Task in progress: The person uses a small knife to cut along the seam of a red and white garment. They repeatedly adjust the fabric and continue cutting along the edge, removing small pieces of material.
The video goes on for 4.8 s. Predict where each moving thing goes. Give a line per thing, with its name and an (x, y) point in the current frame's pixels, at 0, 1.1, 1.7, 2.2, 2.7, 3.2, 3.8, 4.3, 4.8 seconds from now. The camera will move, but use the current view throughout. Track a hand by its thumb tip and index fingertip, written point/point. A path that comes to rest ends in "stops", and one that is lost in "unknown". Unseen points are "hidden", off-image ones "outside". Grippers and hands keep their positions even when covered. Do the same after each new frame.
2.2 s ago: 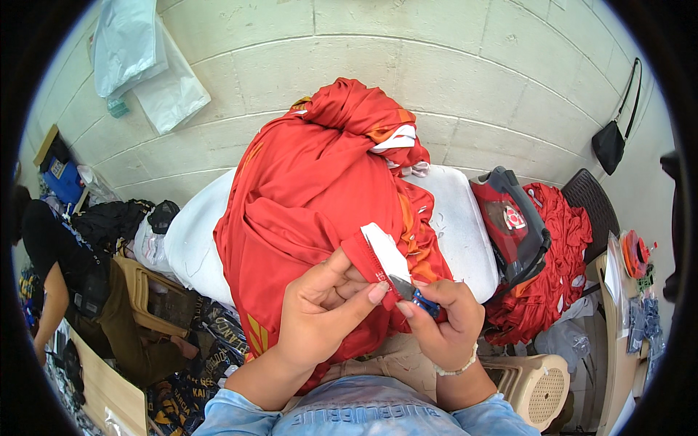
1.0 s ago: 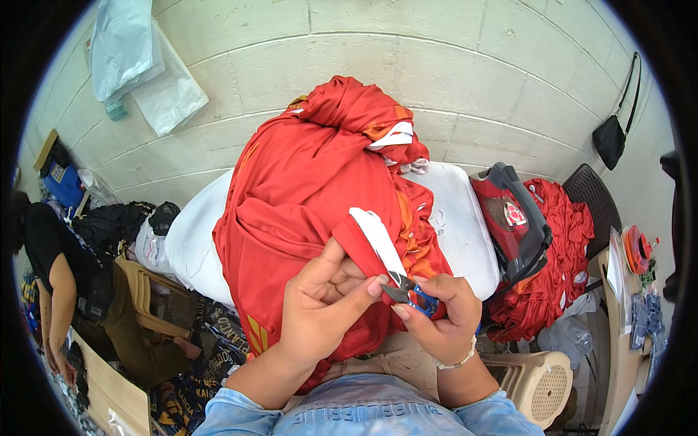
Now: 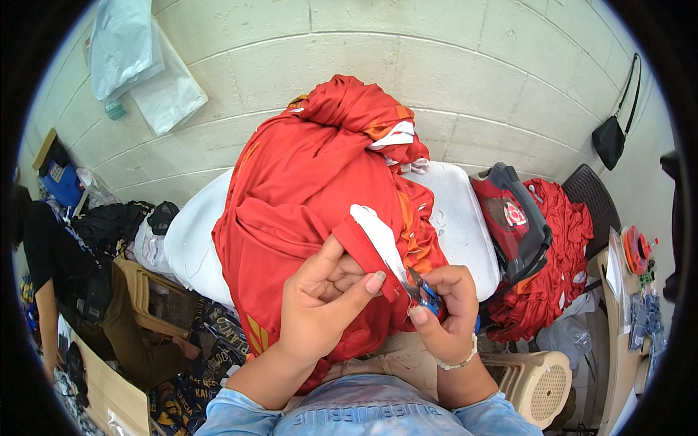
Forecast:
right hand: (404, 306)/(423, 289) (398, 304)/(421, 285) (402, 302)/(421, 286) (394, 307)/(422, 282) (400, 300)/(419, 288) (402, 304)/(427, 280) (398, 304)/(422, 278) (398, 298)/(408, 290) (396, 309)/(422, 279)

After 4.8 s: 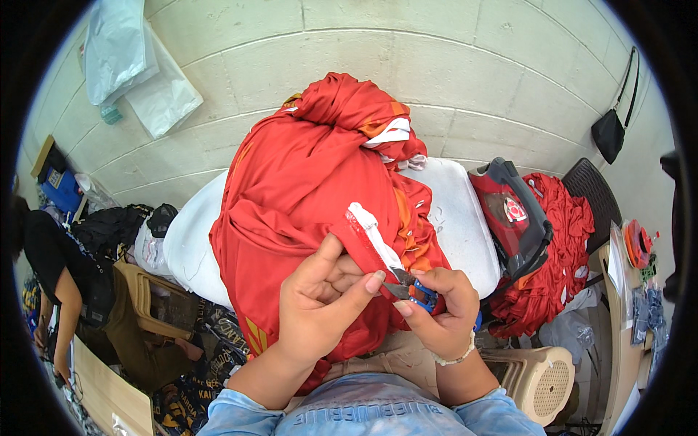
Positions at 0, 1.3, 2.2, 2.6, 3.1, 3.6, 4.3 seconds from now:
red jersey with white lining: (347, 233) (351, 234) (345, 241) (348, 236) (349, 236) (321, 264) (292, 261)
blue-handled thread snips: (414, 292) (425, 292) (420, 290) (413, 283) (427, 285) (472, 257) (468, 259)
left hand: (374, 279)/(359, 221) (377, 280)/(360, 222) (365, 282)/(358, 233) (374, 281)/(365, 229) (373, 281)/(364, 228) (218, 247)/(236, 245) (125, 126)/(131, 113)
right hand: (394, 308)/(419, 278) (390, 297)/(409, 291) (396, 305)/(421, 280) (392, 294)/(424, 271) (403, 293)/(434, 270) (459, 254)/(466, 247) (461, 259)/(462, 250)

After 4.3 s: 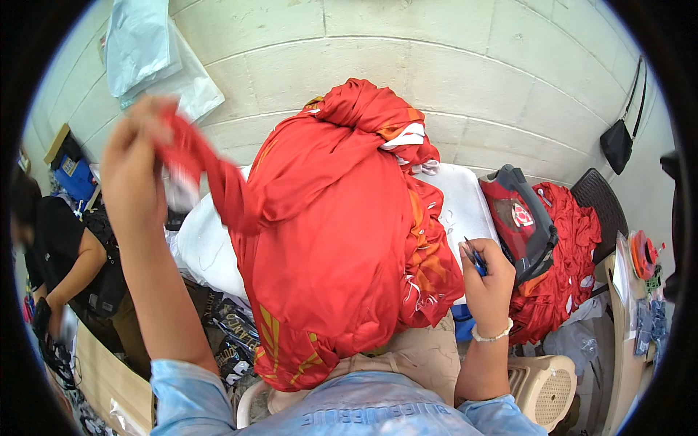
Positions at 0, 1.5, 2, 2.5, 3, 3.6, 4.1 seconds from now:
red jersey with white lining: (311, 251) (326, 286) (342, 273) (343, 248) (350, 231) (320, 242) (320, 261)
blue-handled thread snips: (476, 258) (421, 222) (447, 253) (462, 259) (467, 268) (359, 323) (370, 325)
left hand: (158, 113)/(165, 102) (334, 224)/(334, 185) (357, 215)/(344, 223) (377, 315)/(388, 304) (359, 281)/(357, 271) (281, 204)/(288, 184) (295, 301)/(283, 255)
right hand: (469, 259)/(470, 250) (373, 225)/(378, 203) (401, 239)/(430, 221) (406, 253)/(422, 234) (409, 274)/(423, 256) (320, 331)/(315, 323) (335, 336)/(331, 329)

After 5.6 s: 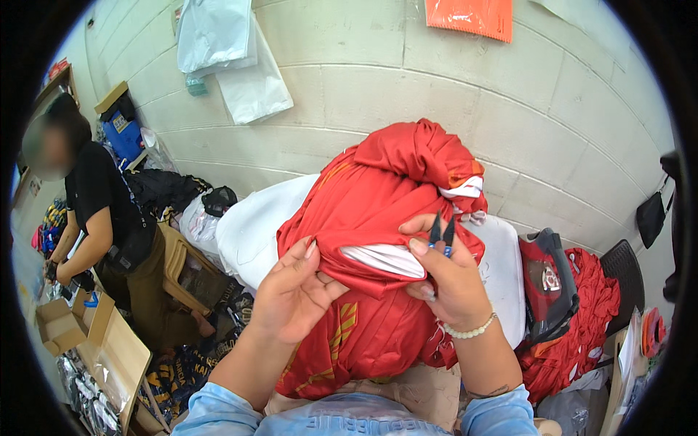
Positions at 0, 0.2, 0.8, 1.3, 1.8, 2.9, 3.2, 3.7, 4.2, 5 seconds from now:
red jersey with white lining: (371, 286) (371, 264) (421, 194) (429, 190) (437, 205) (440, 186) (443, 188) stops
blue-handled thread snips: (441, 240) (446, 199) (490, 131) (503, 138) (488, 158) (487, 136) (488, 138) (486, 140) (486, 139) (492, 129)
left hand: (306, 247)/(330, 229) (332, 170)/(354, 160) (426, 133)/(427, 123) (430, 104)/(425, 106) (453, 99)/(454, 92) (456, 118)/(422, 82) (459, 120)/(426, 82) (460, 121)/(429, 82) (462, 123)/(430, 80) (452, 121)/(437, 94)
right hand: (417, 244)/(410, 228) (412, 207)/(417, 189) (466, 125)/(465, 118) (486, 142)/(479, 125) (486, 153)/(483, 143) (471, 143)/(488, 131) (471, 147)/(489, 131) (471, 147)/(486, 133) (470, 143)/(483, 136) (479, 129)/(485, 128)

